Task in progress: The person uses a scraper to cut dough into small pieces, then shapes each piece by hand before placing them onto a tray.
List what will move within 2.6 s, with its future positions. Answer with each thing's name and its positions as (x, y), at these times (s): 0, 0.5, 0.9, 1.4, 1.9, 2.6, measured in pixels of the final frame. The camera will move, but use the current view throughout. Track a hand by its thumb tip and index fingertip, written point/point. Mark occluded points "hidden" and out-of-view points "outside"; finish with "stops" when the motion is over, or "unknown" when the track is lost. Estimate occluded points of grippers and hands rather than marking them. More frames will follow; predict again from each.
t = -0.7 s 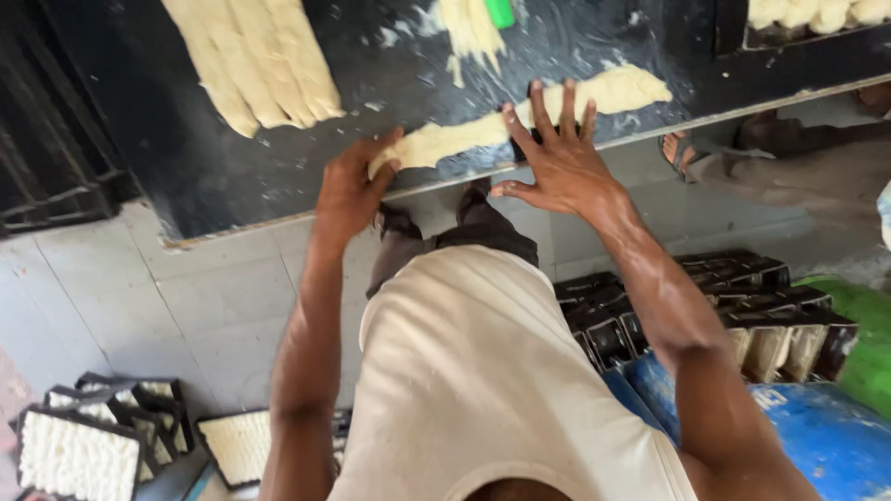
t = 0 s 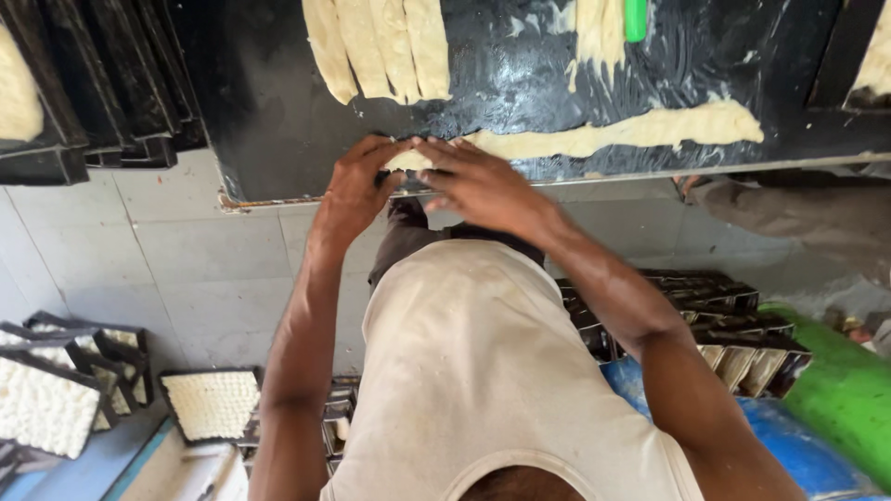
green dough scraper: (635, 19) (543, 80) (463, 133) (451, 106) (534, 77) (685, 29)
long dough strip: (578, 141) (580, 128) (616, 125) stops
small dough piece: hidden hidden hidden (444, 146) (381, 133) (428, 121)
left hand: (406, 180)/(406, 145) (411, 163)/(405, 132) (466, 200)/(442, 149) (434, 157)/(430, 132) (375, 162)/(373, 118) (435, 118)/(421, 104)
right hand: (428, 217)/(415, 180) outside (470, 106)/(471, 77) (485, 88)/(484, 57) (553, 76)/(567, 45) (651, 57)/(683, 15)

